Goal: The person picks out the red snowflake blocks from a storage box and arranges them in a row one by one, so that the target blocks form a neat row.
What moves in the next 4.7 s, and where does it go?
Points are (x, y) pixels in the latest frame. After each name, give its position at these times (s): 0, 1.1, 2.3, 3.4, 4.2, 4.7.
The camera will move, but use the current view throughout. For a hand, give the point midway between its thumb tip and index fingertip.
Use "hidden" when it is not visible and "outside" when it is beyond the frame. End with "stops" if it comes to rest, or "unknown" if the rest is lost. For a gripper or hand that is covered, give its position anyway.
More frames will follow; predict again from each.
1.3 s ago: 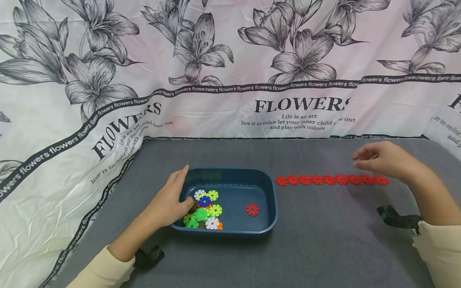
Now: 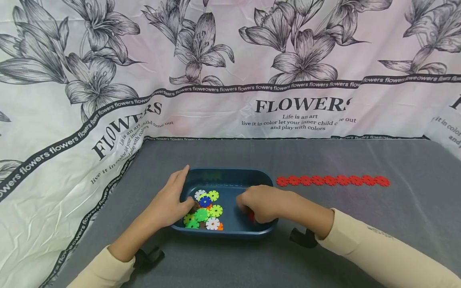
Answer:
red snowflake block: (251, 215) (245, 218) (253, 206) (281, 189) (314, 178) (336, 174)
right hand: (256, 216) (247, 212) (259, 201) (287, 186) (322, 174) (343, 170)

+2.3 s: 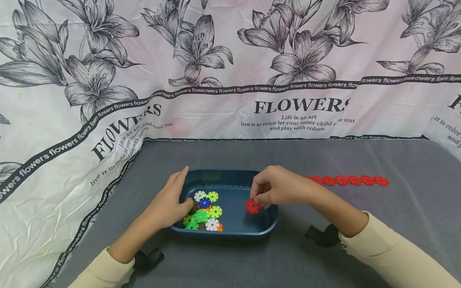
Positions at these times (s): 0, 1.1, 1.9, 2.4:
red snowflake block: (253, 206) (280, 189) (313, 178) (335, 174)
right hand: (259, 201) (286, 186) (321, 174) (341, 170)

